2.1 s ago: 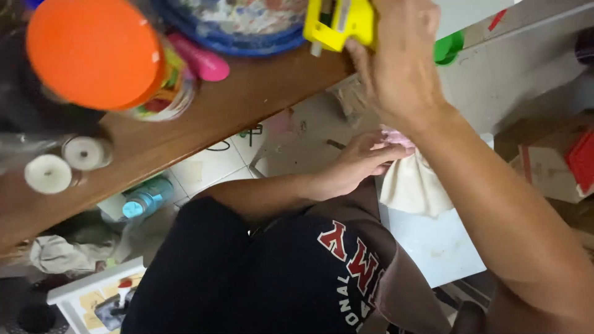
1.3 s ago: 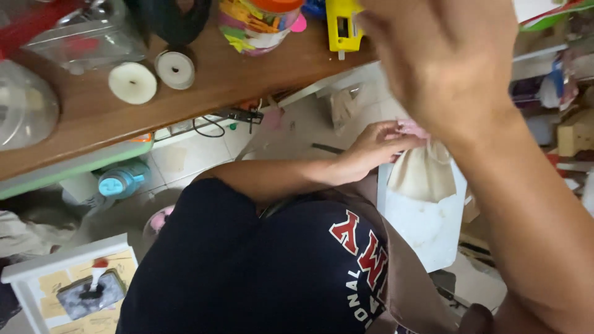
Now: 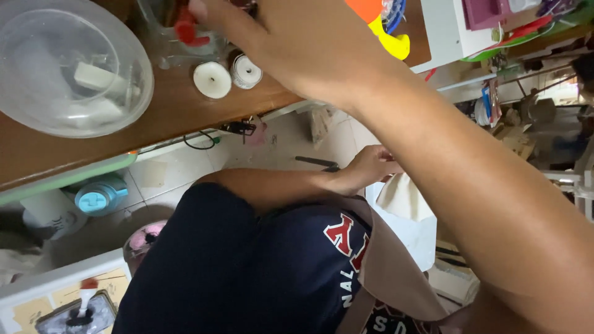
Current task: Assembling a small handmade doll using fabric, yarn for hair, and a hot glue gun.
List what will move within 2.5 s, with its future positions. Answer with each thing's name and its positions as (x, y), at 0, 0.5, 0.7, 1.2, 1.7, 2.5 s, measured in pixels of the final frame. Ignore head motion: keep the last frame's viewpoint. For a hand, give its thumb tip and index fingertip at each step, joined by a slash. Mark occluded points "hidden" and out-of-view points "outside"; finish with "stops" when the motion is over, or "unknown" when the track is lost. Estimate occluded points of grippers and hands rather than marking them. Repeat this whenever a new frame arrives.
doll with pink yarn hair: (403, 193) (435, 164) (440, 175) (453, 182) (454, 186) (471, 199)
metal scissors: hidden (407, 96) (473, 213) (434, 218) (435, 216) (429, 216)
left hand: (407, 167)/(402, 168) (392, 167)/(394, 161) (414, 173)/(419, 158) (431, 184)/(435, 174) (428, 185)/(434, 173) (448, 180)/(448, 176)
right hand: (201, 2)/(214, 27) (538, 140)/(532, 153) (456, 250)/(449, 239) (443, 245)/(414, 243) (440, 246)/(416, 244) (429, 241)/(408, 239)

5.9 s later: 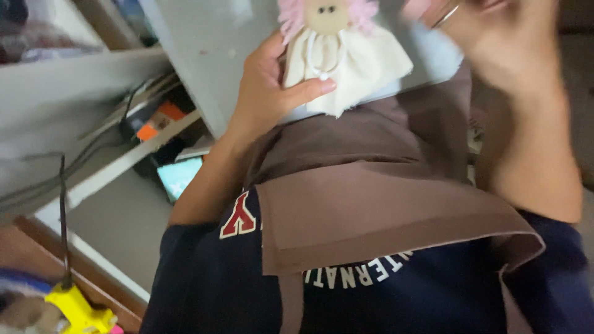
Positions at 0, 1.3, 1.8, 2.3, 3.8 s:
left hand: (334, 86)/(321, 37) (299, 83)/(292, 76) (284, 89)/(290, 93) (292, 110)/(281, 110) (299, 121)/(294, 113)

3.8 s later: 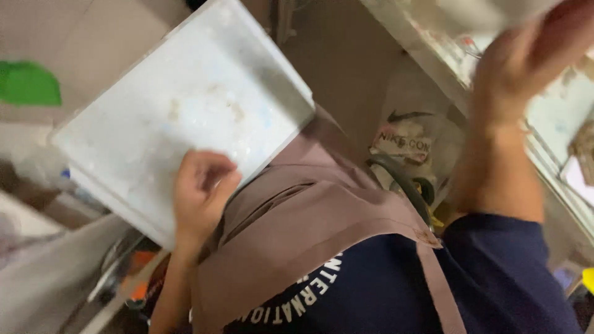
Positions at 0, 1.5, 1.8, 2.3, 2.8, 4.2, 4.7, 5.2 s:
gathered cream fabric piece: hidden (211, 147) (209, 155) (213, 166) (220, 161) (219, 159) (210, 165) (210, 184)
left hand: (237, 173)/(231, 167) (198, 160)/(192, 134) (211, 164)/(200, 135) (229, 164)/(211, 141) (251, 173)/(235, 144) (218, 176)/(212, 148) (241, 182)/(234, 153) (236, 204)/(213, 159)

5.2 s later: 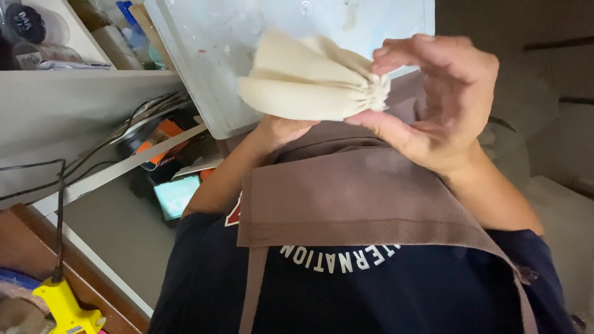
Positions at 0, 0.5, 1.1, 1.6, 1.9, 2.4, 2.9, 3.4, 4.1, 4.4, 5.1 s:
gathered cream fabric piece: (314, 80) (315, 70) (324, 62) (328, 52) (331, 54) (335, 59) (355, 46) (347, 66) (338, 73) stops
left hand: (314, 118)/(319, 54) (319, 105)/(328, 67) (317, 76)/(350, 57) (339, 84)/(351, 52) (339, 88)/(350, 51) (347, 99)/(346, 60) (316, 79)/(328, 83) (262, 110)/(300, 56) (312, 49)/(327, 32) (335, 62)/(345, 44) (310, 57)/(307, 48)
right hand: (350, 125)/(409, 41) (367, 104)/(367, 80) (374, 48)/(384, 46) (373, 54)/(382, 43) (369, 57)/(385, 44) (390, 29)/(392, 26) (411, 35)/(425, 17) (416, 67)/(415, 52) (377, 62)/(380, 59) (365, 78)/(371, 63) (379, 61)/(382, 52)

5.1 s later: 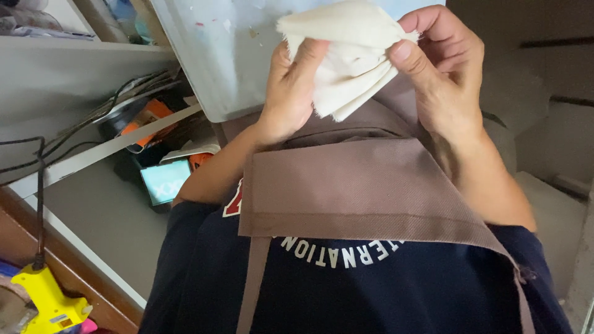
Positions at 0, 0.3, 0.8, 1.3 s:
gathered cream fabric piece: (345, 56) (346, 64) (351, 60) (363, 49)
left hand: (319, 36)/(313, 27) (312, 25)/(335, 7) (318, 44)/(307, 6) (333, 57)/(284, 2)
right hand: (394, 44)/(396, 35) (401, 45)/(391, 50) (411, 37)/(409, 48) (420, 34)/(420, 44)

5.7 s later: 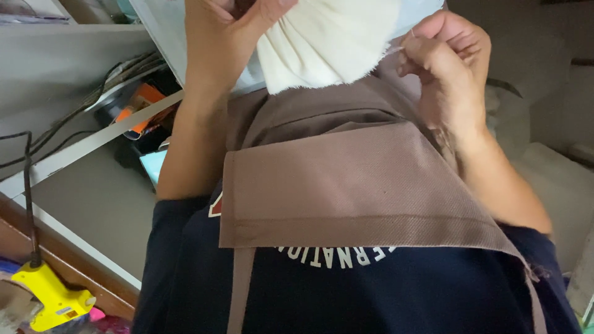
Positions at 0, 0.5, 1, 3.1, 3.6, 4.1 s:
gathered cream fabric piece: hidden hidden (312, 53) (273, 26) (262, 25) (264, 33)
loose white thread: (394, 50) (400, 90) hidden hidden hidden hidden
right hand: (409, 42)/(408, 48) (438, 101)/(437, 102) (501, 36)/(523, 10) unknown

